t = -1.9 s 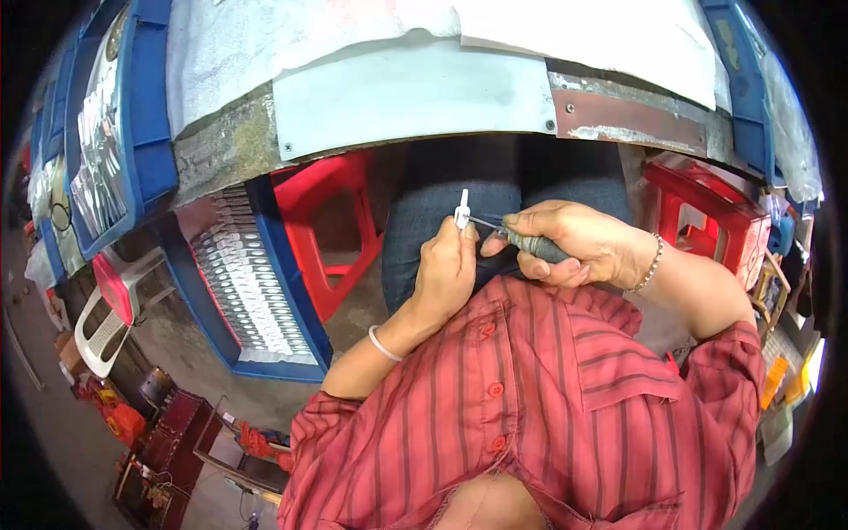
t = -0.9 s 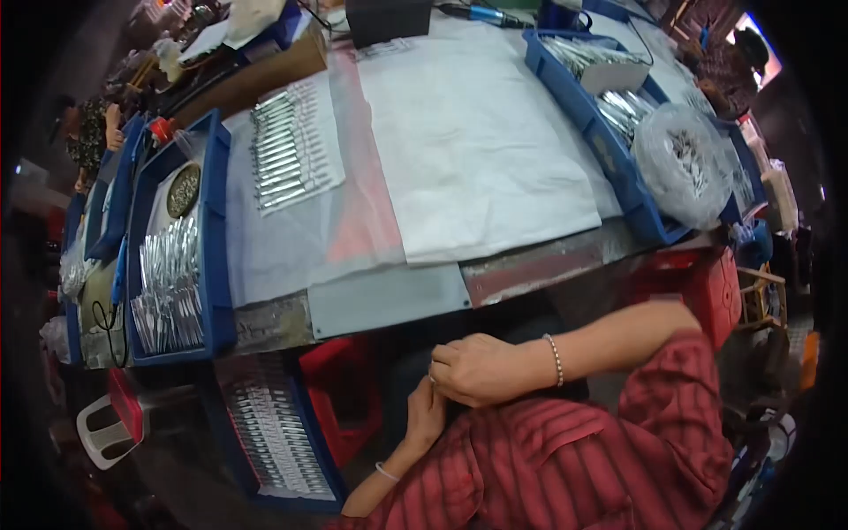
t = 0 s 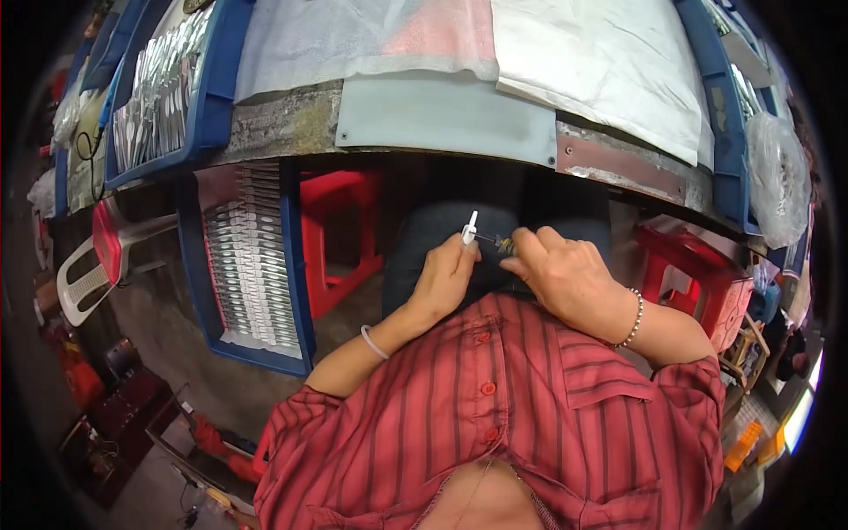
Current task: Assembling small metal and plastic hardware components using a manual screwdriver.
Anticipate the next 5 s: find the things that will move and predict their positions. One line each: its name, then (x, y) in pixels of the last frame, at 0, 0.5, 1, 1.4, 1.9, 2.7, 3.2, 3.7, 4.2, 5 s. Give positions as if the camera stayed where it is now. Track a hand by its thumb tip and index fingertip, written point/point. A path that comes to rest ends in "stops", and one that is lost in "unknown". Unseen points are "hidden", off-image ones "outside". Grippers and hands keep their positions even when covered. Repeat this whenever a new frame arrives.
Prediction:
screwdriver with wrapped grey-green handle: (505, 245) (499, 244) (508, 247) (508, 244) (502, 249) (512, 244) (514, 265) (534, 271) (648, 218) outside
metal drawing compass with white plastic head: (468, 236) (469, 237) (469, 237) (467, 237) (470, 240) (450, 234) (466, 237) (470, 239) (464, 242) (460, 236)
left hand: (473, 246)/(473, 258) (473, 248)/(472, 259) (474, 249)/(473, 260) (473, 247)/(472, 259) (472, 251)/(472, 258) (454, 240)/(459, 253) (472, 244)/(480, 257) (477, 249)/(485, 261) (475, 249)/(482, 260) (466, 246)/(478, 254)
right hand: (525, 272)/(528, 257) (521, 282)/(507, 249) (520, 275)/(512, 240) (522, 270)/(510, 245) (490, 247)/(493, 236) (501, 261)/(510, 249) (484, 267)/(491, 252) (533, 261)/(539, 254) (641, 220)/(647, 213) outside

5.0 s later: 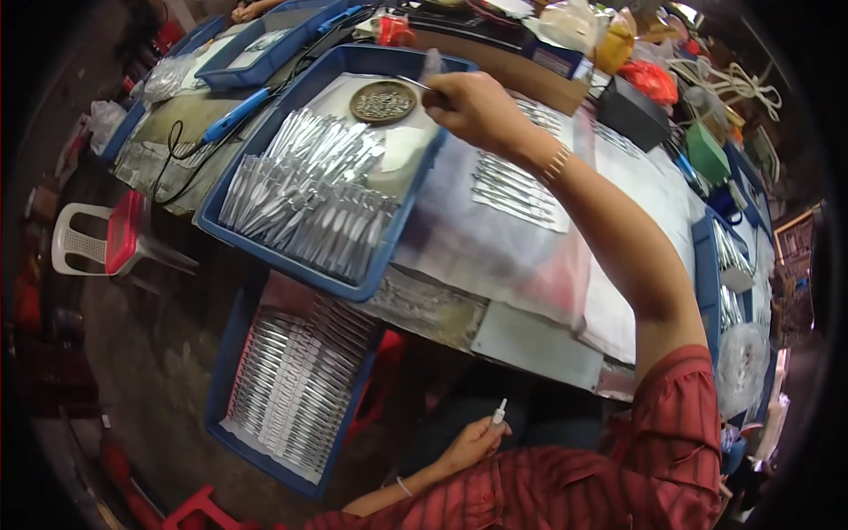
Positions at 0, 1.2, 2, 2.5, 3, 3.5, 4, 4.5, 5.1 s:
screwdriver with wrapped grey-green handle: (432, 94) (528, 354) (571, 430) (589, 420) (624, 312) (635, 219) (634, 152) (628, 146) (520, 416)
metal drawing compass with white plastic head: (497, 419) (468, 395) (547, 426) (551, 438) (543, 440) (622, 349) (613, 152) (609, 146) (629, 154)
left hand: (501, 428)/(507, 434) (479, 404)/(489, 416) (535, 435)/(531, 432) (546, 444)/(548, 458) (534, 451)/(546, 436) (492, 412)/(508, 391) (510, 410)/(495, 376) (528, 395)/(523, 386) (485, 433)/(468, 392)
right hand: (432, 114)/(433, 104) (496, 350)/(494, 341) (548, 431)/(559, 424) (571, 415)/(568, 409) (565, 443)/(560, 431) (633, 357)/(634, 346) (629, 164)/(630, 156) (623, 156)/(625, 150) (535, 432)/(528, 416)

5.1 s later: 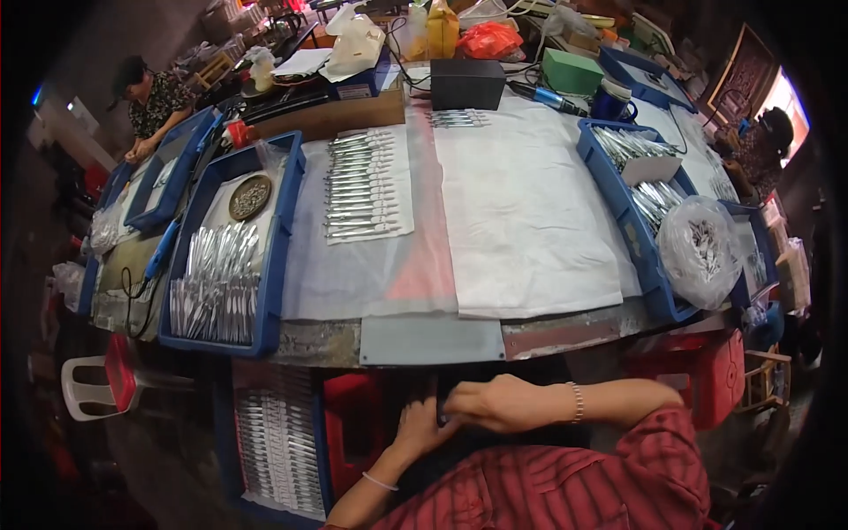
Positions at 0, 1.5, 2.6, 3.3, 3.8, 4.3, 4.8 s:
screwdriver with wrapped grey-green handle: (443, 408) hidden (473, 421) (482, 425) (485, 416) (480, 418) (476, 413)
metal drawing compass with white plastic head: hidden (365, 133) (440, 424) (449, 425) (452, 422) (454, 420) (458, 416)
left hand: (458, 433)/(431, 402) (348, 148)/(355, 139) (445, 425)/(458, 431) (454, 426)/(463, 433) (454, 428)/(453, 432) (458, 424)/(454, 429) (461, 422)/(454, 427)
right hand: (464, 418)/(453, 406) (432, 427)/(430, 433) (497, 438)/(475, 419) (494, 433)/(477, 415) (484, 422)/(477, 416) (479, 427)/(467, 416) (477, 419)/(466, 411)

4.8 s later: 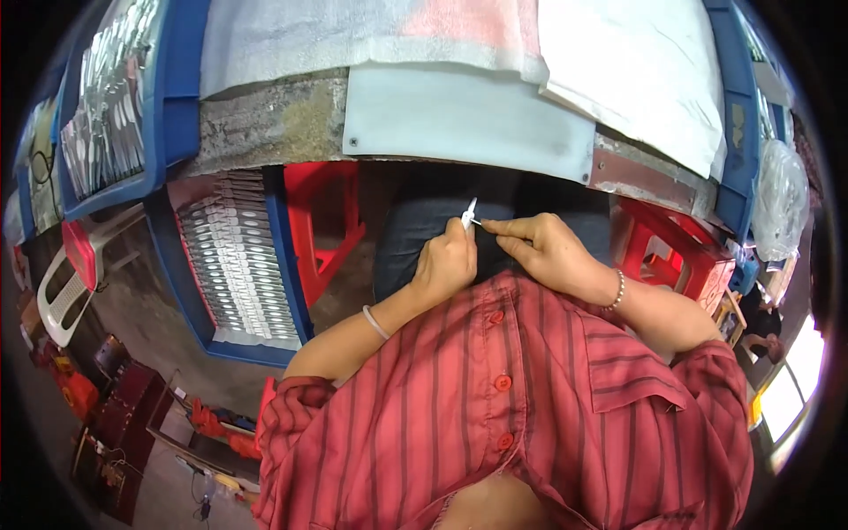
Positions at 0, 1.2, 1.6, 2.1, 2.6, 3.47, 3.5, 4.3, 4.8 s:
screwdriver with wrapped grey-green handle: (501, 232) (495, 235) (496, 236) (516, 247) (511, 245) (496, 236) (496, 240) (509, 242) (500, 234)
left hand: (470, 230)/(459, 234) (469, 231)/(463, 238) (469, 231)/(465, 236) (467, 230)/(465, 237) (472, 231)/(473, 244) (472, 232)/(464, 238) (472, 232)/(464, 237) (471, 232)/(472, 245) (473, 232)/(469, 239)
right hand: (502, 241)/(487, 224) (514, 254)/(507, 234) (518, 264)/(492, 231) (515, 263)/(500, 234) (526, 268)/(510, 239) (517, 264)/(493, 238) (516, 266)/(496, 241) (529, 277)/(513, 248) (523, 262)/(505, 240)

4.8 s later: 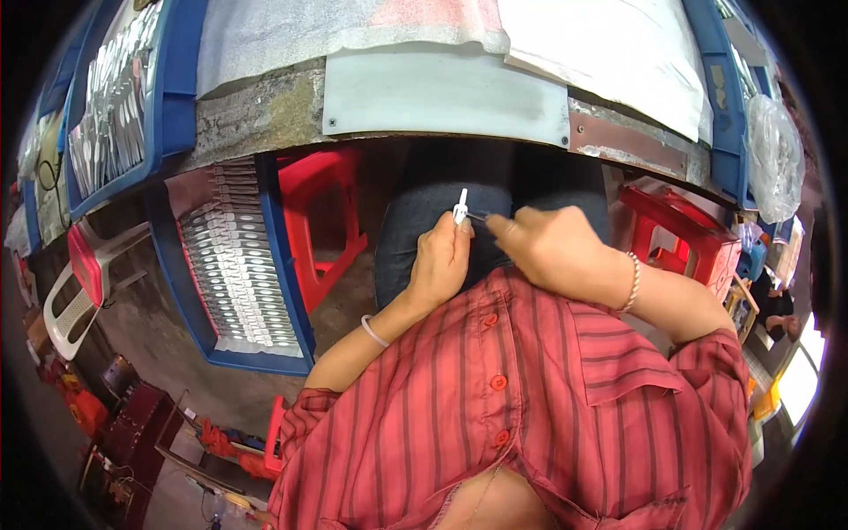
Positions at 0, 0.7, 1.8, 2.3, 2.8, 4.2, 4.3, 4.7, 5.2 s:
screwdriver with wrapped grey-green handle: (493, 223) (507, 222) (501, 219) (529, 238) stops
metal drawing compass with white plastic head: (460, 215) (458, 214) (443, 220) (466, 238) (454, 225) (446, 233) (444, 236) (439, 245) (433, 249)
left hand: (465, 221)/(462, 230) (463, 221)/(460, 228) (455, 232)/(465, 225) (456, 245)/(458, 234) (447, 227)/(449, 219) (434, 245)/(440, 229) (433, 249)/(438, 233) (431, 257)/(434, 243) (431, 253)/(443, 235)
right hand: (517, 244)/(496, 224) (495, 230)/(476, 211) (484, 261)/(475, 247) (451, 271)/(466, 283) (440, 258)/(451, 273) (436, 269)/(442, 281) (433, 271)/(443, 285) (431, 281)/(439, 293) (430, 279)/(436, 290)

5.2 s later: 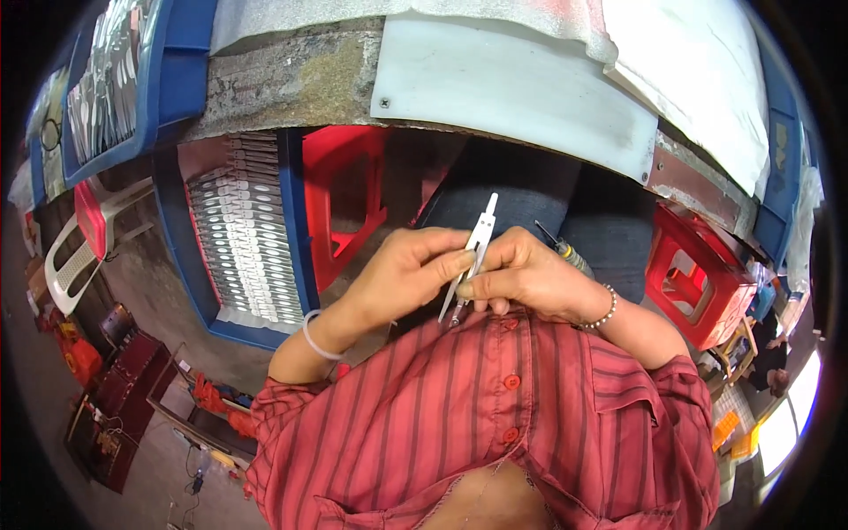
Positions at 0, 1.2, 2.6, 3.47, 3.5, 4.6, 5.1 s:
metal drawing compass with white plastic head: (472, 256) (365, 240) (217, 159) (220, 152) (220, 152) (222, 143) (216, 153)
left hand: (470, 261)/(483, 241) (351, 234)/(377, 245) (305, 251)/(294, 243) (309, 254)/(295, 244) (309, 255)/(295, 244) (305, 187)/(308, 183) (302, 187)/(302, 180)
right hand: (464, 290)/(468, 302) (375, 268)/(353, 263) (212, 157)/(207, 153) (216, 154)/(220, 147) (216, 154)/(220, 148) (209, 145)/(212, 138) (209, 156)/(209, 146)

